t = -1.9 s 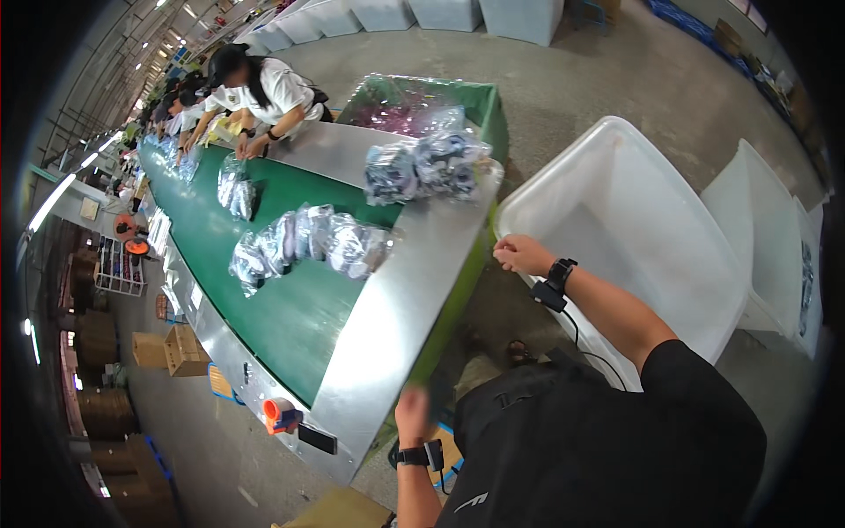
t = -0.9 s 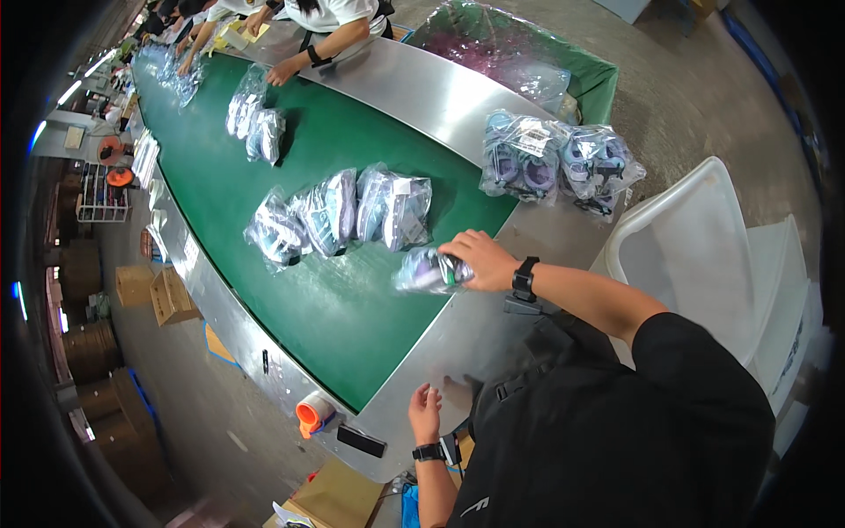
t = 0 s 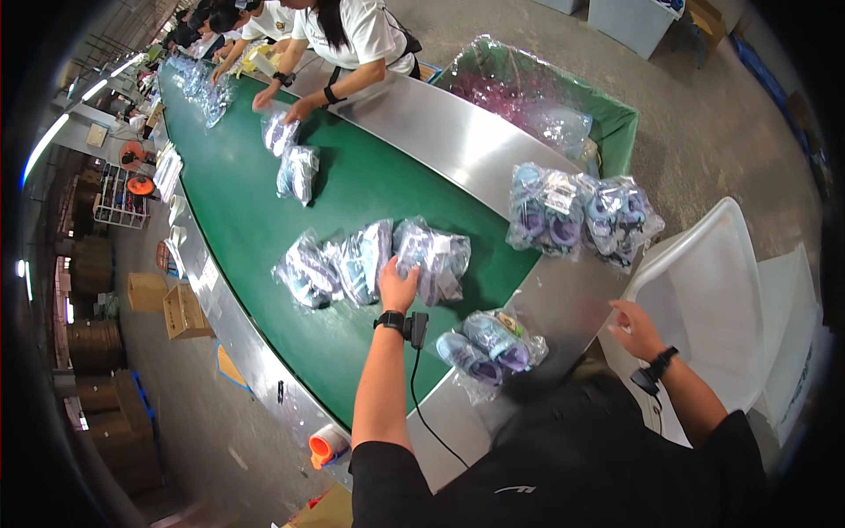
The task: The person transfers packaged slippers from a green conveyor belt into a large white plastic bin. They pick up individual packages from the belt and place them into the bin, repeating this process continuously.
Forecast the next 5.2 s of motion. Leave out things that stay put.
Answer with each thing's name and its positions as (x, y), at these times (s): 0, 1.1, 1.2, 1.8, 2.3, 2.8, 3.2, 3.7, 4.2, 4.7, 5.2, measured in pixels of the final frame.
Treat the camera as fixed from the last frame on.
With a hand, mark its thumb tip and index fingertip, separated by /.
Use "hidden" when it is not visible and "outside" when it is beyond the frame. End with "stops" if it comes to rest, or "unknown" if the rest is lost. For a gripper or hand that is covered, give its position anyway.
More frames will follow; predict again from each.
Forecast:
empty white plastic bin: (693, 310) (693, 310) (693, 310) (684, 341) (676, 340) (691, 380) (711, 420) (717, 460) (726, 478) (720, 507) outside
bagged blue-purple slippers: (430, 260) (483, 347) (483, 347) hidden hidden hidden hidden hidden hidden hidden hidden
left hand: (414, 269)/(395, 258) (426, 456)/(413, 450) (418, 454)/(403, 447) (580, 339)/(576, 324) (600, 284)/(589, 292) (629, 353)/(616, 344) (667, 424)/(653, 429) (689, 442)/(673, 439) (726, 456)/(714, 457) (730, 486)/(724, 481) (723, 511)/(721, 509)
right hand: (614, 328)/(614, 305) (600, 364)/(600, 346) (604, 364)/(605, 346) (644, 429)/(655, 420) (637, 437)/(648, 427) (640, 480)/(651, 471) (661, 506)/(668, 501) (677, 513)/(679, 512) (686, 505)/(683, 507) (699, 521)/(695, 522) outside

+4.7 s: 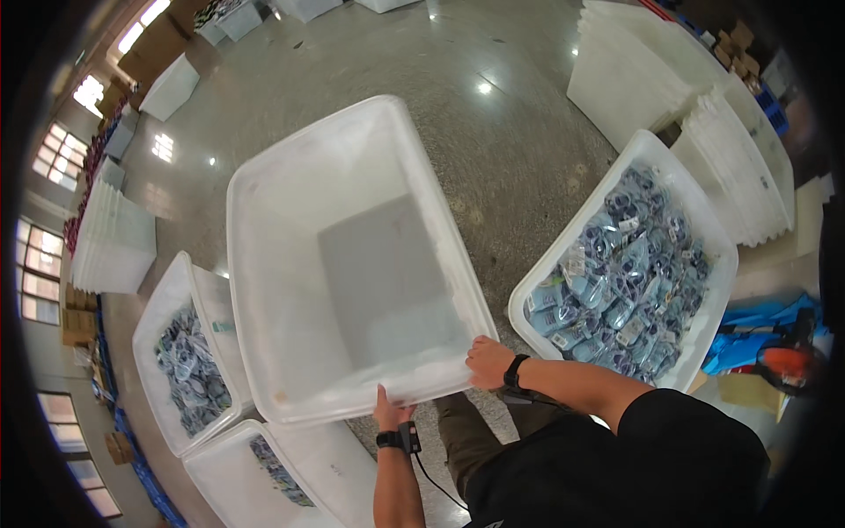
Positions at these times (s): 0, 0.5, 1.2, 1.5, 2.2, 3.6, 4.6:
empty white plastic bin: (357, 261) (423, 190) (406, 164) stops
white bin with a few slipper packs: (271, 478) (271, 478) (271, 478) (278, 486) (204, 507) stops
white bin with many slipper packs: (188, 359) (188, 359) (188, 359) (188, 359) (194, 376) (202, 363) (236, 351)
left hand: (379, 384)/(390, 384) (387, 342)/(385, 329) (365, 507)/(373, 500) (380, 507)/(386, 497) (312, 517)/(315, 513) (255, 376)/(266, 383) (243, 223)/(253, 225)
right hand: (475, 379)/(479, 366) (507, 312)/(523, 306) (294, 407)/(303, 404) (296, 419)/(307, 418) (227, 407)/(238, 405) (194, 266)/(201, 269) (167, 271)/(176, 267)

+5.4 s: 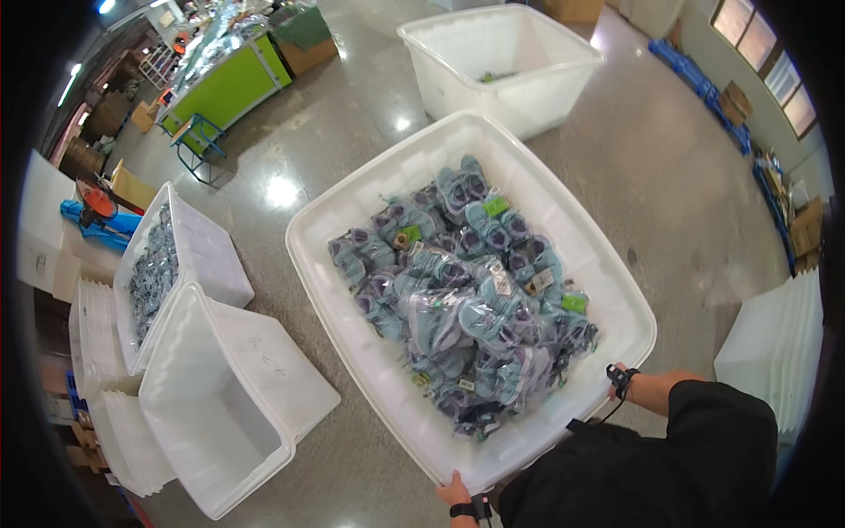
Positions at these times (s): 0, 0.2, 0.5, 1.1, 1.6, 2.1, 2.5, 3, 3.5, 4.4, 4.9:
white bin with many slipper packs: (469, 297) (458, 298) (482, 285) (476, 288) (473, 290) (475, 285) (477, 268) (457, 289) stops
blue-framed wooden stool: (198, 143) (198, 143) (198, 143) (198, 143) (198, 143) (198, 143) (198, 143) (198, 143) (198, 143) (231, 329) (266, 286)
left hand: (456, 471)/(442, 476) (452, 466)/(439, 470) (456, 459)/(446, 460) (455, 457)/(445, 457) (448, 453)/(439, 451) (442, 449)/(433, 447) (423, 457)/(426, 453) (267, 432)/(267, 428) (166, 330)/(166, 328) (141, 280)/(139, 277) (167, 275)/(167, 269)
right hand: (608, 399)/(611, 380) (597, 383)/(601, 367) (593, 374)/(596, 362) (603, 392)/(605, 380) (587, 374)/(591, 369) (587, 349)/(579, 359) (596, 387)/(598, 387) (438, 396)/(438, 392) (270, 322)/(276, 320) (207, 332)/(210, 342) (267, 313)/(278, 307)

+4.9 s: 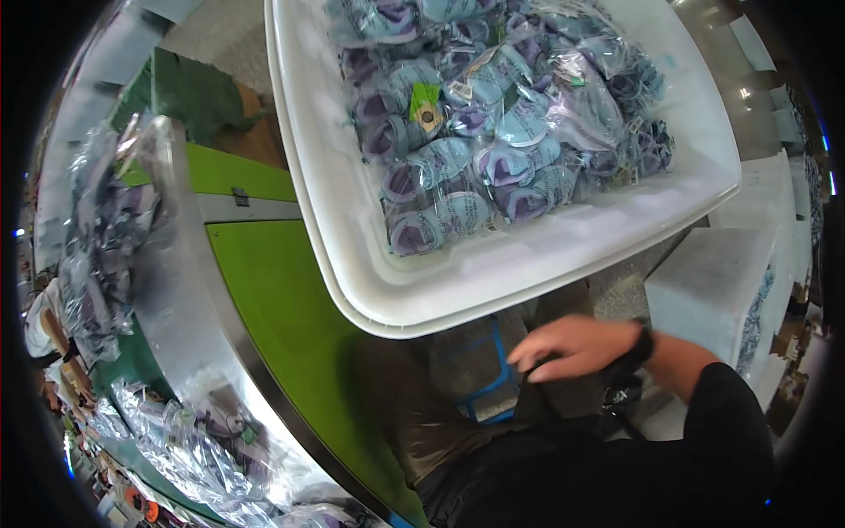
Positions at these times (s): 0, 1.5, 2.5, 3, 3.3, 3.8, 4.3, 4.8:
white bin with many slipper packs: (502, 139) (560, 182) stops
bagged slippers with green tag: (254, 517) (254, 517) (262, 477) outside (300, 520) outside (271, 524) (365, 436)
bagged blue-purple slippers: (200, 473) (200, 473) (200, 473) outside outside outside (518, 74) (606, 188)
left hand: (407, 510)/(396, 509) outside (258, 509)/(259, 510) outside outside outside outside (323, 517)/(249, 443)
right hand: (537, 377)/(519, 357) (622, 389)/(638, 382) (179, 422)/(177, 386) (250, 510)/(233, 521) (256, 522)/(222, 505) (210, 510)/(183, 468) (600, 61)/(572, 37) (506, 236)/(461, 233)

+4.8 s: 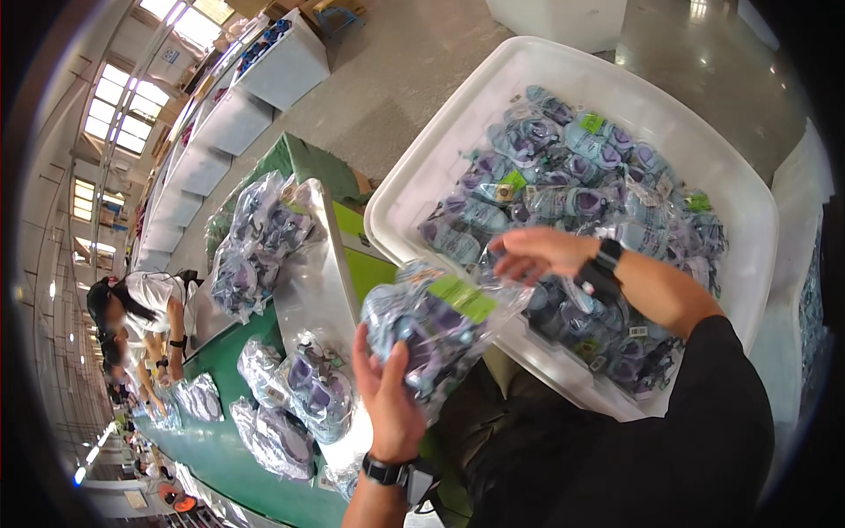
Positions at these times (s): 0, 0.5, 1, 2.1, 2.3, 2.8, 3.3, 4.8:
bagged slippers with green tag: (433, 330) (474, 213) hidden hidden hidden hidden hidden hidden
bagged slippers with green tag: (280, 442) (280, 442) (303, 441) (348, 464) (336, 459) (307, 484) (320, 496) (334, 511)
bagged blue-purple slippers: (264, 372) (264, 372) (264, 372) (296, 424) (306, 416) (300, 422) (297, 418) (287, 429)
left hand: (399, 348)/(369, 322) (437, 358)/(414, 320) (277, 451)/(267, 460) (333, 497)/(332, 490) (315, 482)/(316, 482) (305, 514)/(280, 504) outside/(306, 517) outside/(315, 523)
right hand: (505, 232)/(493, 243) (501, 186)/(488, 168) (398, 214)/(391, 198) (321, 410)/(291, 404) (298, 403)/(294, 367) (311, 415)/(300, 383) (289, 418)/(282, 361) (273, 416)/(265, 383)

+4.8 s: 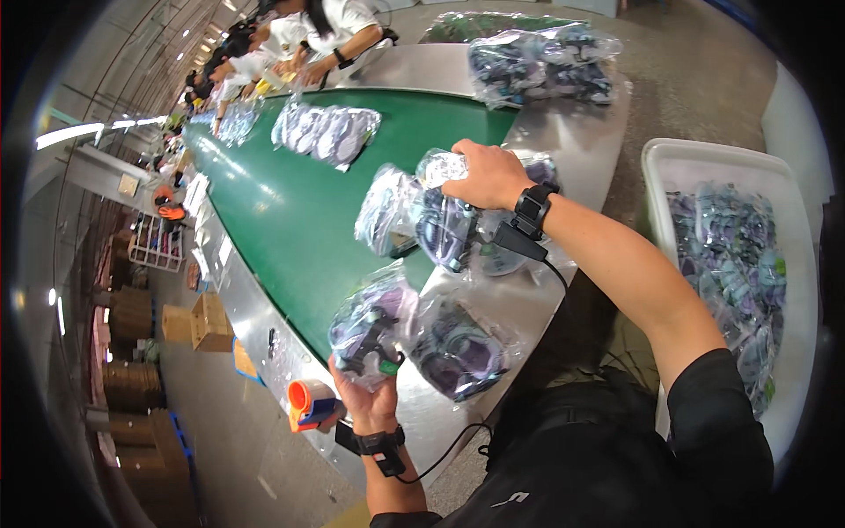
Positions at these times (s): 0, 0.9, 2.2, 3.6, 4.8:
bagged blue-purple slippers: hidden hidden (744, 285) (724, 272) (718, 277)
bagged slippers with green tag: (372, 327) (598, 280) (682, 281) stops
bagged blue-purple slippers: (449, 211) (727, 251) (753, 357) (753, 357) hidden
left hand: (334, 347)/(350, 326) (587, 249)/(568, 216) (625, 325)/(623, 297) (593, 330)/(596, 308) (607, 331)/(610, 317)
right hand: (450, 187)/(464, 155) (776, 261)/(771, 248) (698, 286)/(699, 267) (728, 292)/(738, 273) (748, 286)/(753, 272)

